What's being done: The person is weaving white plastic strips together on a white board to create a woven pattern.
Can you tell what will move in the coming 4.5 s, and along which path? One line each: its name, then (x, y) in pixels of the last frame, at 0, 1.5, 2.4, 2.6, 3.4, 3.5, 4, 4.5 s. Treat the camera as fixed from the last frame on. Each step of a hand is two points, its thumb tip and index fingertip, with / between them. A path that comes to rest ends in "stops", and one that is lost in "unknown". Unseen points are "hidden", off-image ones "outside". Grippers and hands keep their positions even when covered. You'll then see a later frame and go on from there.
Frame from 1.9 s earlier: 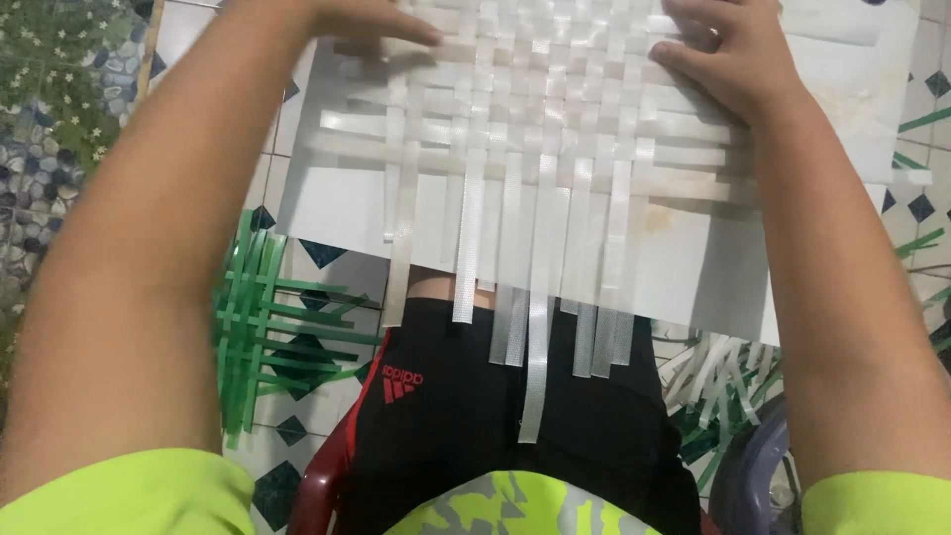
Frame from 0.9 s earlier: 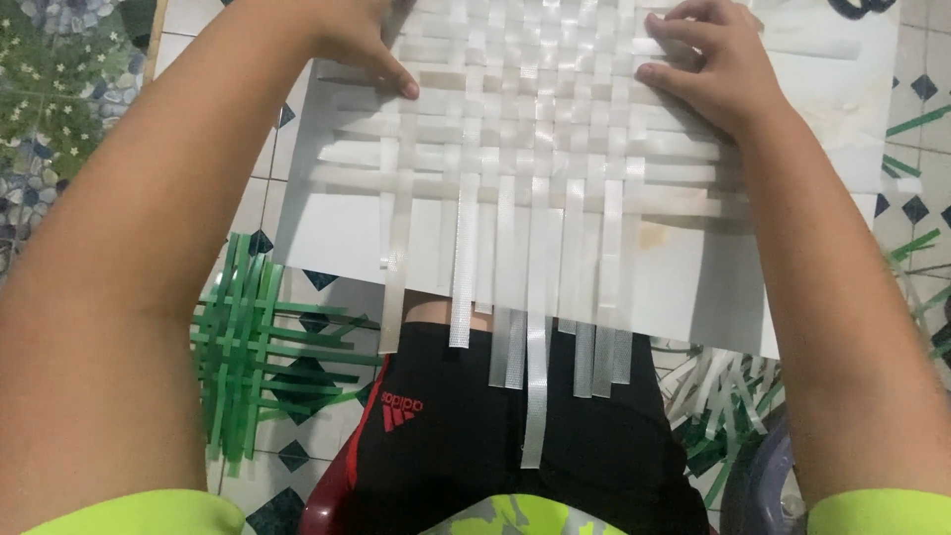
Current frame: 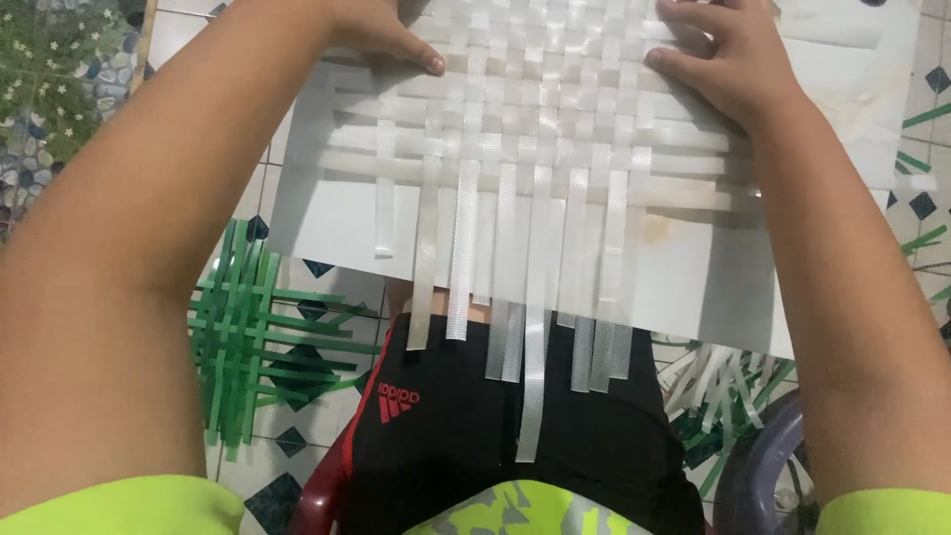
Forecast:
woven mat of white plastic strips: (544, 82) (544, 82) (534, 77) (532, 92) (547, 103) (537, 94) (542, 156) (550, 172)
right hand: (653, 58)/(662, 13) (654, 57)/(664, 15) (641, 68)/(651, 30) (617, 90)/(625, 48) (587, 281)/(593, 252) (571, 287)/(578, 260) (545, 336)/(551, 363) (557, 317)/(568, 364)

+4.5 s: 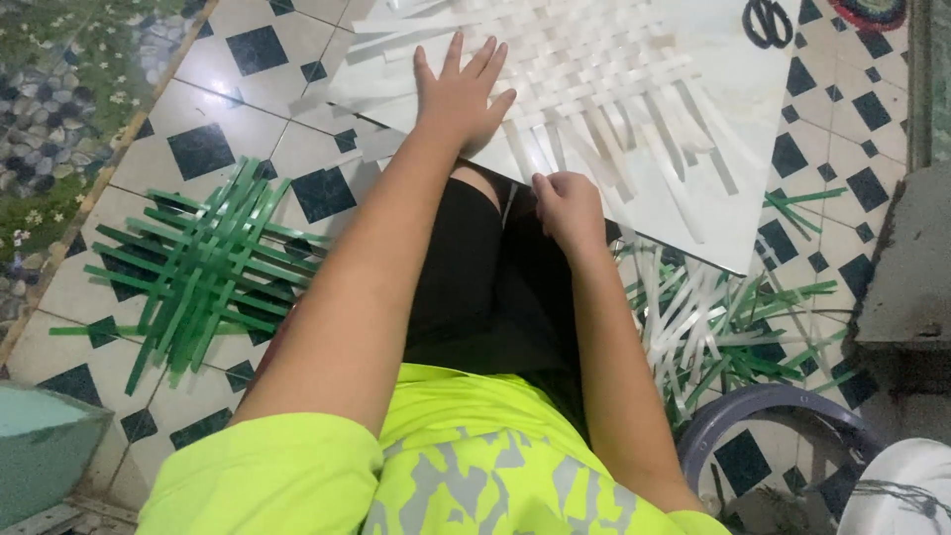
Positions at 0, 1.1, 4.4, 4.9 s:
woven mat of white plastic strips: (550, 56) (545, 65) hidden (585, 73)
left hand: (514, 89)/(504, 44) (479, 74)/(467, 38) unknown
right hand: (538, 175)/(541, 217) (515, 176)/(519, 153) (587, 127)/(593, 104) (554, 138)/(533, 128)

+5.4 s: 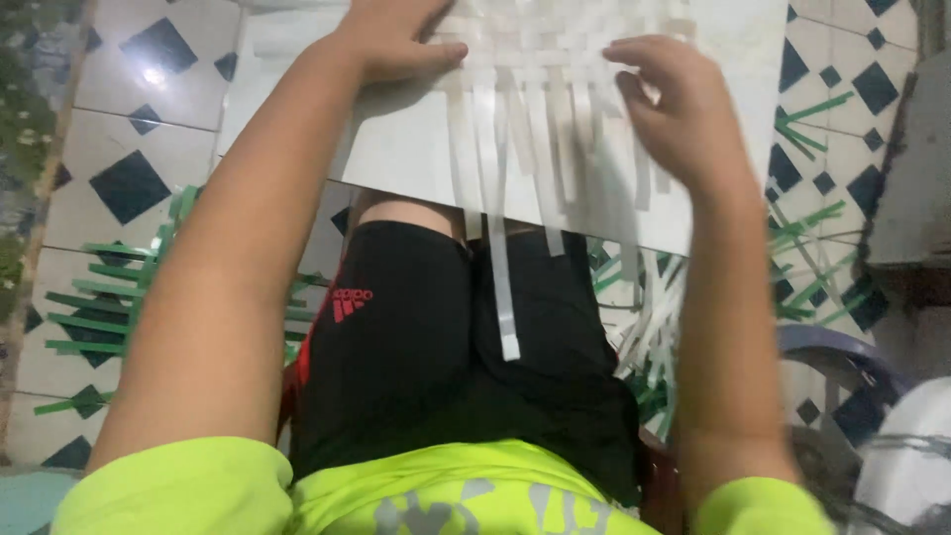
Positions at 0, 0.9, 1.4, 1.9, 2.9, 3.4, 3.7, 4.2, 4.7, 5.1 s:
woven mat of white plastic strips: (531, 33) outside outside outside outside outside (546, 1) (541, 9) stops
right hand: (613, 85)/(589, 57) (560, 9)/outside (562, 4)/outside (558, 6)/outside (552, 5)/outside (660, 27)/outside (644, 38)/outside (647, 61)/(649, 4) (642, 68)/outside (640, 71)/outside

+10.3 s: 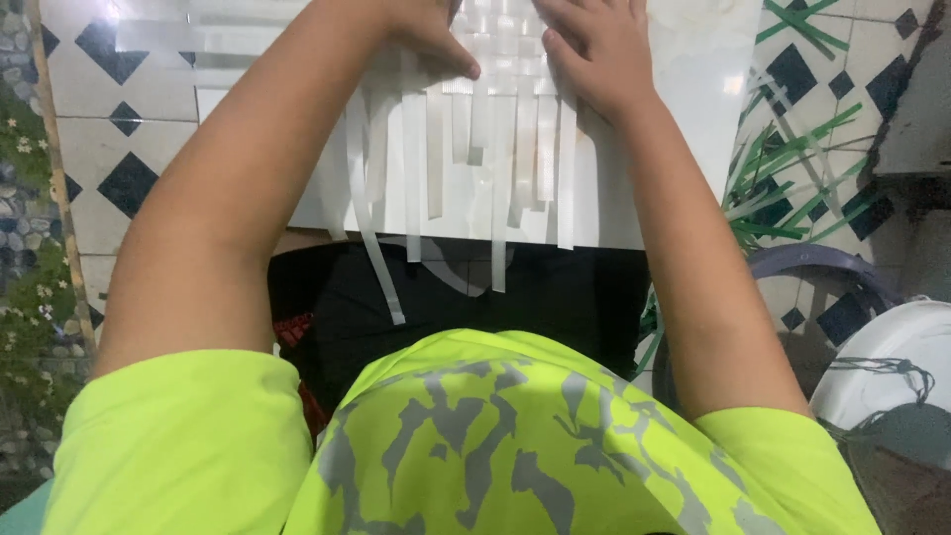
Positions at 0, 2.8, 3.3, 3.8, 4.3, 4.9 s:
woven mat of white plastic strips: (461, 30) (461, 30) (461, 30) (437, 20) outside outside
left hand: (481, 79)/(449, 29) (474, 65)/outside unknown
right hand: (553, 30)/(542, 15) (569, 48)/(537, 31) (566, 45)/(547, 13) (496, 164)/(498, 143) (507, 170)/(512, 179) (575, 167)/(569, 185)

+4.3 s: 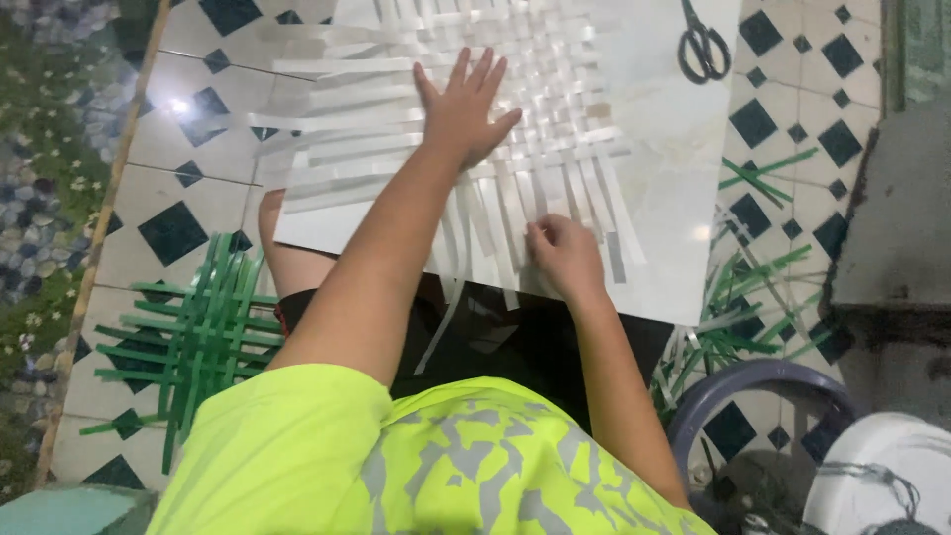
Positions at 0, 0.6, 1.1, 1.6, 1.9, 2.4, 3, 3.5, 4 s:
woven mat of white plastic strips: (483, 89) (502, 106) (500, 97) stops
left hand: (519, 110)/(502, 59) (512, 108)/(520, 71) (585, 138)/(576, 88) (584, 139)/(577, 92) (579, 127)/(577, 89) (581, 56)/(599, 49) (568, 56)/(580, 55) (571, 63)/(576, 57) (579, 63)/(594, 64)
right hand: (533, 224)/(534, 236) (589, 226)/(581, 244) (585, 224)/(571, 259) (588, 231)/(578, 264) (605, 191)/(612, 221) (583, 157)/(587, 135) (582, 157)/(581, 133) (577, 159)/(590, 142) (579, 159)/(591, 149)

